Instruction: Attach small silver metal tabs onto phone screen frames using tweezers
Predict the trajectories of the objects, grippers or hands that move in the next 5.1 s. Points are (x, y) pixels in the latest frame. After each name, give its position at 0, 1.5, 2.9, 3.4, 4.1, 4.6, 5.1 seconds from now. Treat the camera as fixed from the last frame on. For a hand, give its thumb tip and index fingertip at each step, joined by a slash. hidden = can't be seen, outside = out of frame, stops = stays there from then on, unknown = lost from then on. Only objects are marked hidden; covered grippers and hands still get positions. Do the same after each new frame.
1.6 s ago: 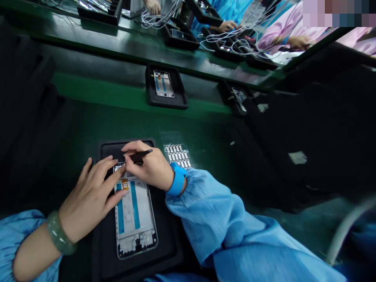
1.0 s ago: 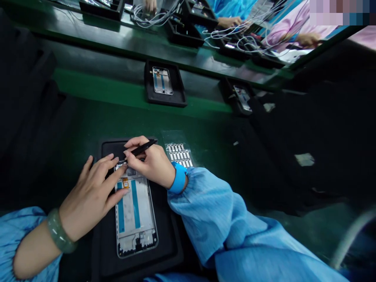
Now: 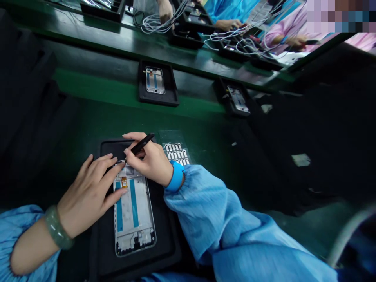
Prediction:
black tweezers: (139, 146) hidden (209, 141) (202, 137) stops
black tray with phone frame: (157, 83) (149, 79) (134, 209) stops
left hand: (122, 188)/(124, 165) (107, 176)/(112, 155) (170, 197)/(173, 169) (188, 204)/(186, 180) unknown
right hand: (126, 152)/(121, 139) (161, 101)/(161, 95) (202, 131)/(196, 140) (188, 130)/(186, 140) (188, 130)/(187, 141) (188, 129)/(186, 139) (189, 132)/(187, 141)

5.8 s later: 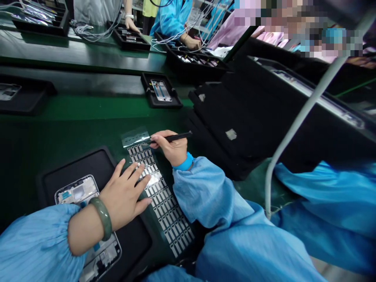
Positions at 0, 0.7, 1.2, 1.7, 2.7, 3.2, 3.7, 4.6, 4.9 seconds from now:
black tweezers: (169, 139) (127, 209) (98, 163) (93, 151) (89, 164) (86, 165) (79, 161) (81, 193) (86, 161)
small silver metal tab: (145, 145) (94, 194) (73, 183) (65, 178) (66, 185) (62, 187) hidden hidden hidden
left hand: (152, 197)/(152, 176) (94, 187)/(101, 195) (78, 189)/(84, 184) (55, 202)/(59, 191) (69, 216)/(70, 195) (69, 214)/(75, 190) (74, 213)/(76, 189) stops
right hand: (152, 134)/(152, 138) (92, 229)/(96, 208) (67, 184)/(77, 169) (67, 164)/(80, 154) (63, 179)/(81, 171) (62, 180)/(79, 170) (55, 178)/(66, 167) (62, 194)/(61, 191) (64, 176)/(72, 167)

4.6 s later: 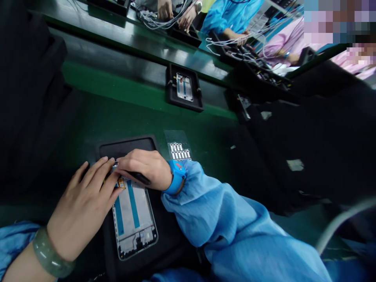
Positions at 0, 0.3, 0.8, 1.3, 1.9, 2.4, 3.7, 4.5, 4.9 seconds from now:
black tweezers: (135, 175) (144, 147) (144, 151) (141, 154) (137, 152) (140, 149) (131, 149) (134, 155) (134, 154)
right hand: (120, 171)/(117, 167) (124, 155)/(128, 148) (125, 158)/(126, 155) (124, 158)/(123, 156) (123, 156)/(122, 155) (123, 154)/(125, 153) (116, 155)/(119, 153) (121, 157)/(122, 157) (120, 157)/(122, 157)

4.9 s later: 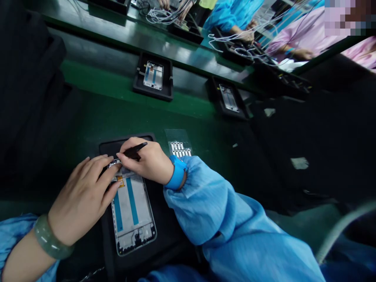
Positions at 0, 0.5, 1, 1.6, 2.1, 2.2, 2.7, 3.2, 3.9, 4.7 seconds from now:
black tweezers: (132, 151) hidden hidden hidden hidden hidden hidden (207, 141) (202, 137) (215, 137)
black tray with phone frame: (136, 205) (142, 206) (143, 140) (97, 55) stops
black tray with phone frame and tape: (154, 77) (154, 77) (154, 77) (146, 65) (186, 84) (183, 100) (132, 209) (142, 204) stops
left hand: (117, 183)/(119, 165) (117, 183)/(121, 164) (108, 174)/(110, 148) (104, 169)/(105, 146) (108, 169)/(109, 149) (109, 170)/(110, 150) (109, 168)/(110, 145) (179, 175)/(181, 154) (180, 169)/(183, 156) (185, 164)/(183, 152)
right hand: (119, 155)/(121, 154) (139, 148)/(134, 136) (176, 101)/(174, 100) (146, 91)/(150, 85) (186, 112)/(181, 105) (182, 131)/(176, 124) (212, 213)/(196, 216) (198, 135)/(196, 139) (189, 132)/(189, 140) (204, 127)/(202, 136)

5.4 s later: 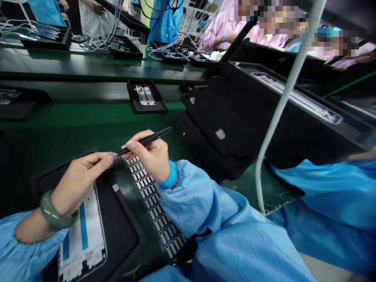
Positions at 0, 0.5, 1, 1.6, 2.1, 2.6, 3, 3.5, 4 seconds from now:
black tweezers: (146, 141) (141, 144) (155, 172) (145, 147) (114, 146) (89, 167) (90, 171) (89, 173) (85, 172)
small silver metal tab: (115, 156) (114, 157) (113, 157) (118, 157) (89, 159) (62, 183) (63, 187) (63, 187) hidden
left hand: (114, 157)/(117, 154) (114, 158)/(116, 156) (112, 160)/(115, 161) (110, 161)/(113, 156) (65, 232)/(70, 195) (67, 214)/(66, 196) (64, 211)/(67, 197) (64, 211)/(68, 196) (71, 212)/(73, 192)
right hand: (127, 141)/(131, 142) (122, 144)/(127, 146) (121, 165)/(127, 167) (123, 148)/(129, 150) (104, 150)/(104, 148) (66, 178)/(82, 171) (68, 184)/(81, 177) (67, 184)/(80, 178) (65, 183)/(77, 175)

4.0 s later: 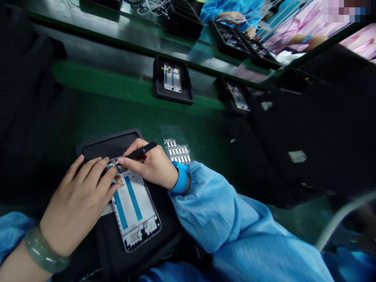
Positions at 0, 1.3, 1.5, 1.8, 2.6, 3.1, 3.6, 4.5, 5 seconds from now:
black tweezers: (138, 154) (131, 146) (124, 153) (133, 143) (127, 150) (124, 147) (124, 148) (186, 55) hidden
black tray with phone frame and tape: (132, 202) (132, 202) (132, 202) (132, 202) (132, 202) (132, 202) (132, 202) (142, 100) (80, 42)
black tray with phone frame: (173, 79) (173, 79) (173, 79) (173, 79) (173, 79) (173, 79) (173, 79) (173, 79) (135, 72)
left hand: (115, 188)/(117, 169) (116, 186)/(116, 167) (117, 186)/(115, 167) (118, 188)/(116, 166) (118, 188)/(116, 167) (118, 188)/(115, 166) (118, 189)/(115, 167) (97, 168)/(82, 139) (95, 164)/(88, 141)
right hand: (119, 159)/(127, 154) (118, 153)/(119, 150) (115, 159)/(112, 157) (116, 153)/(118, 149) (113, 157)/(114, 153) (113, 154)/(114, 152) (113, 155)/(112, 153) (184, 64)/(186, 66) (135, 80)/(141, 77)

